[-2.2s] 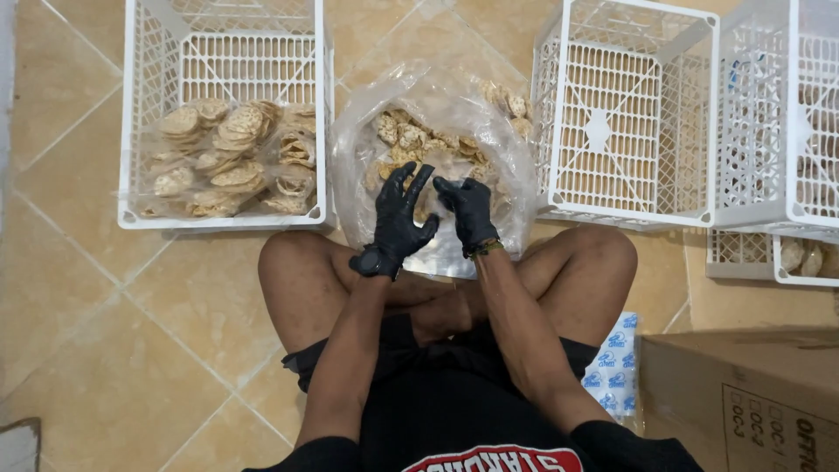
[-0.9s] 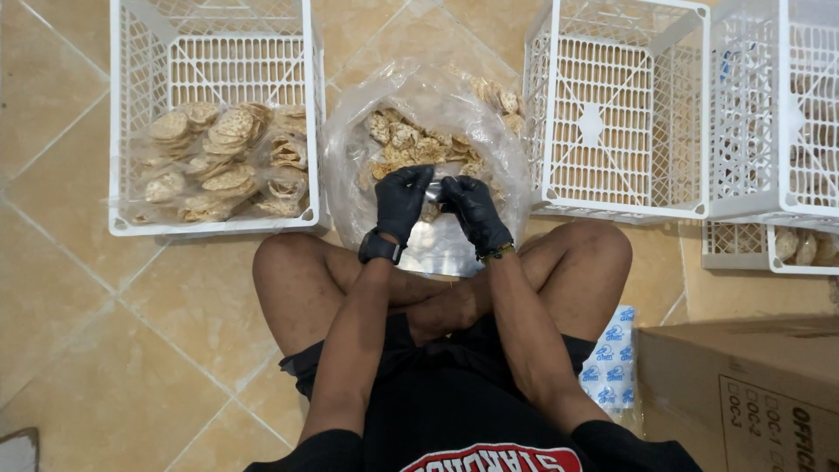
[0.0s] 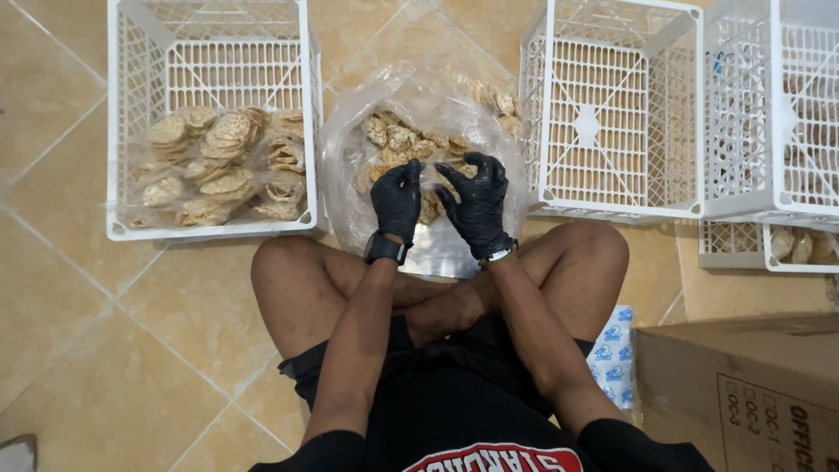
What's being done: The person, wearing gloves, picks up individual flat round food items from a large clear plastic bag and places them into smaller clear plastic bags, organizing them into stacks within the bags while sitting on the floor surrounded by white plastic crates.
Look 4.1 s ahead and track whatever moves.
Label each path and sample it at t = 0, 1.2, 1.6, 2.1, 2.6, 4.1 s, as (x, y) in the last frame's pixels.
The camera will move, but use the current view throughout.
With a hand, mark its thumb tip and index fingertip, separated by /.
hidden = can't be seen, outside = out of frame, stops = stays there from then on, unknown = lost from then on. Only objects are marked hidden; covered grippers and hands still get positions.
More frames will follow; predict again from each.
small clear plastic bag: (430, 181) (433, 189) (443, 180) (448, 162) (421, 196) (391, 191)
left hand: (420, 160)/(420, 167) (431, 168)/(425, 169) (446, 181)/(444, 175) (436, 165)/(432, 202) (408, 165)/(426, 165) (361, 168)/(392, 178)
right hand: (436, 182)/(439, 166) (418, 218)/(425, 215) (428, 195)/(433, 183) (441, 173)/(452, 153) (402, 210)/(402, 195) (447, 186)/(443, 172)

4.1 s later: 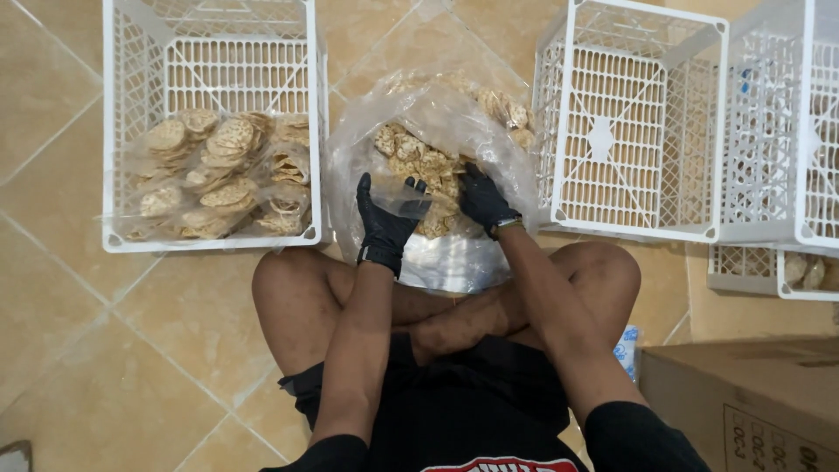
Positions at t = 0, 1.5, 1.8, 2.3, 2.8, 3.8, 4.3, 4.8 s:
small tan chip: hidden (443, 198) (393, 200) (397, 201) (405, 199) stops
right hand: (454, 190)/(451, 176) (451, 201)/(459, 194) (457, 210)/(441, 196) (437, 218)/(438, 199) (431, 234)/(433, 227) (456, 188)/(457, 192) (451, 186)/(450, 188) (416, 206)/(411, 187)

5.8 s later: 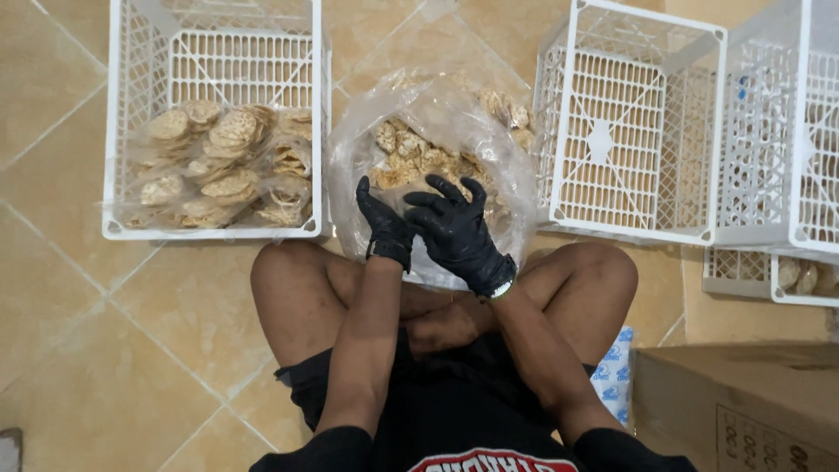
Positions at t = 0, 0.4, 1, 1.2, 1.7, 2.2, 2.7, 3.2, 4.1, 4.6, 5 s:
small clear plastic bag: (397, 197) (398, 192) (394, 195) (392, 194) (396, 192) (398, 192) (405, 190) (405, 186) (412, 191) (413, 185) (412, 183)
thin tan chip: hidden hidden hidden hidden (471, 185) (472, 175) (437, 187) (397, 181) stops
right hand: (407, 220)/(411, 217) (402, 239)/(406, 236) (470, 178)/(465, 171) (433, 202)/(446, 159) (450, 183)/(460, 175) (458, 173)/(474, 162) (451, 186)/(461, 177) (486, 181)/(474, 167) (428, 217)/(441, 196) (454, 190)/(459, 184) (421, 218)/(437, 210)

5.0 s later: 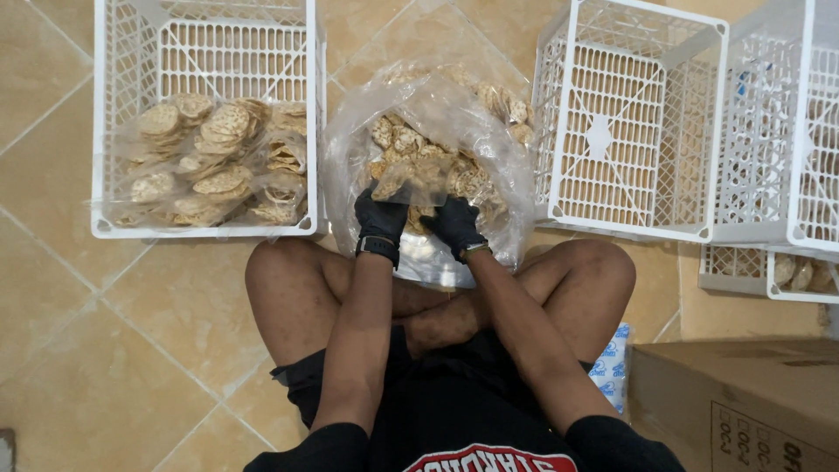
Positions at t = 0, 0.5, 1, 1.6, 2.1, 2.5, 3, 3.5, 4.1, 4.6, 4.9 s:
small clear plastic bag: (410, 182) (415, 179) (407, 185) (400, 180) (383, 171) (392, 159) (409, 184) (411, 185) (398, 198) (389, 194) (383, 184)
curved tan chip: hidden (475, 177) (427, 180) (388, 181) hidden hidden hidden hidden hidden hidden hidden
oval tan chip: hidden hidden hidden hidden hidden (433, 199) (478, 176) (426, 178) (399, 197) (378, 198) (373, 195)
left hand: (372, 184)/(389, 169) (372, 183)/(388, 167) (342, 171)/(375, 149) (363, 169)/(375, 161) (364, 183)/(386, 172) (374, 181)/(389, 175) (371, 186)/(374, 181) (376, 185)/(381, 182) (351, 184)/(367, 178) (364, 184)/(377, 161) (355, 181)/(373, 157)
right hand: (419, 218)/(435, 210) (456, 175)/(474, 155) (415, 202)/(423, 195) (412, 193)/(409, 176) (408, 236)/(411, 206) (422, 211)/(430, 182) (480, 167)/(502, 159) (442, 177)/(449, 177) (398, 223)/(408, 216) (401, 211)/(413, 204) (426, 221)/(420, 200)

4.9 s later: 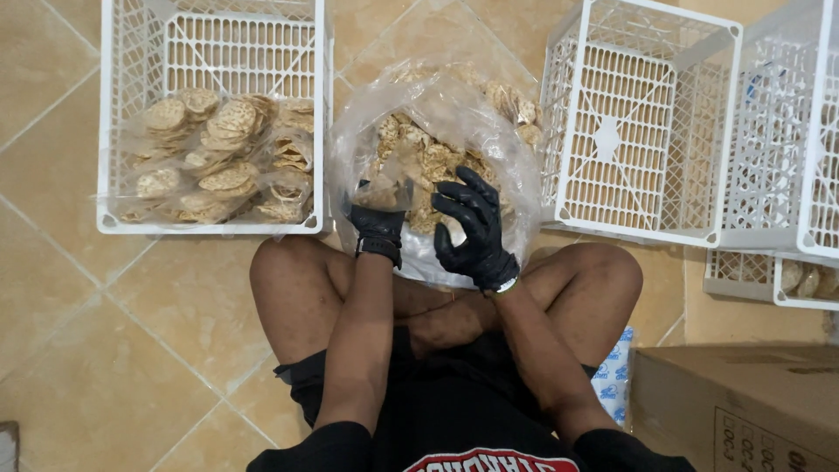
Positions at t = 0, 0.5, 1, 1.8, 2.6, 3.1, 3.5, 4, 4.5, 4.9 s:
left hand: (362, 180)/(381, 156) (314, 184)/(339, 161) (340, 175)/(365, 157) (355, 179)/(370, 171) (390, 176)/(382, 155) (387, 164)/(372, 161) (391, 171)/(372, 161) (373, 170)/(373, 154) (369, 172)/(380, 162) (354, 181)/(367, 167)
right hand: (434, 222)/(429, 201) (407, 226)/(420, 230) (407, 231)/(414, 224) (379, 220)/(376, 206) (384, 135)/(388, 119) (390, 108)/(379, 113) (409, 143)/(399, 145) (397, 153)/(397, 132) (390, 154)/(395, 148) (431, 166)/(426, 150)

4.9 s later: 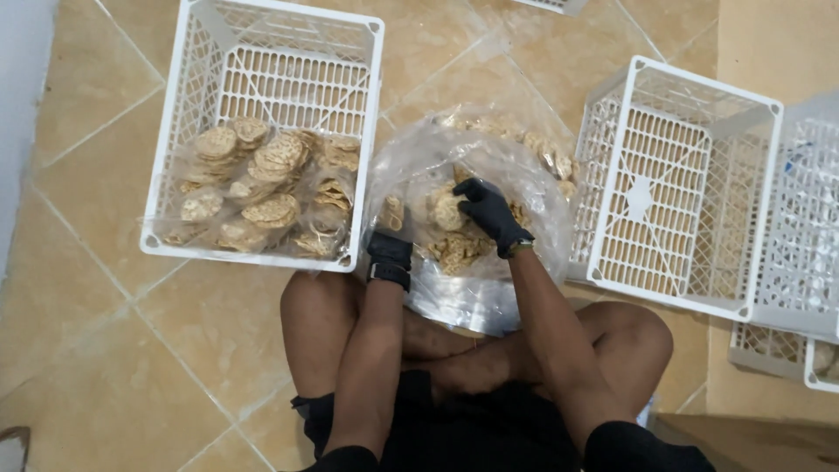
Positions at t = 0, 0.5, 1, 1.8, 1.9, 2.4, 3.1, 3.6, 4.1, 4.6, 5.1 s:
small clear plastic bag: (404, 212) (407, 217) (412, 216) (413, 225) (416, 224) (413, 220) (411, 216) (414, 224) (422, 218) (424, 207) (429, 210)
large round pale chip: (450, 211) (470, 230) (468, 239) (409, 221) (413, 219) (426, 226) (444, 246) (472, 244) (472, 241) (463, 248) (448, 262)
left hand: (379, 211)/(392, 198) (408, 215)/(400, 197) (378, 206)/(400, 190) (379, 207)/(390, 193) (384, 202)/(389, 192) (389, 201)/(401, 191) (395, 205)/(405, 190) (372, 210)/(393, 200) (391, 202)/(405, 189) (408, 201)/(420, 191) (429, 202)/(443, 197)
right hand: (456, 204)/(452, 188) (478, 222)/(480, 199) (480, 230)/(489, 223) (430, 267)/(430, 254) (427, 274)/(428, 249) (425, 257)/(430, 236) (429, 266)/(428, 260) (453, 263)/(459, 261) (461, 266)/(466, 273) (454, 282)/(454, 279) (459, 268)/(453, 273)

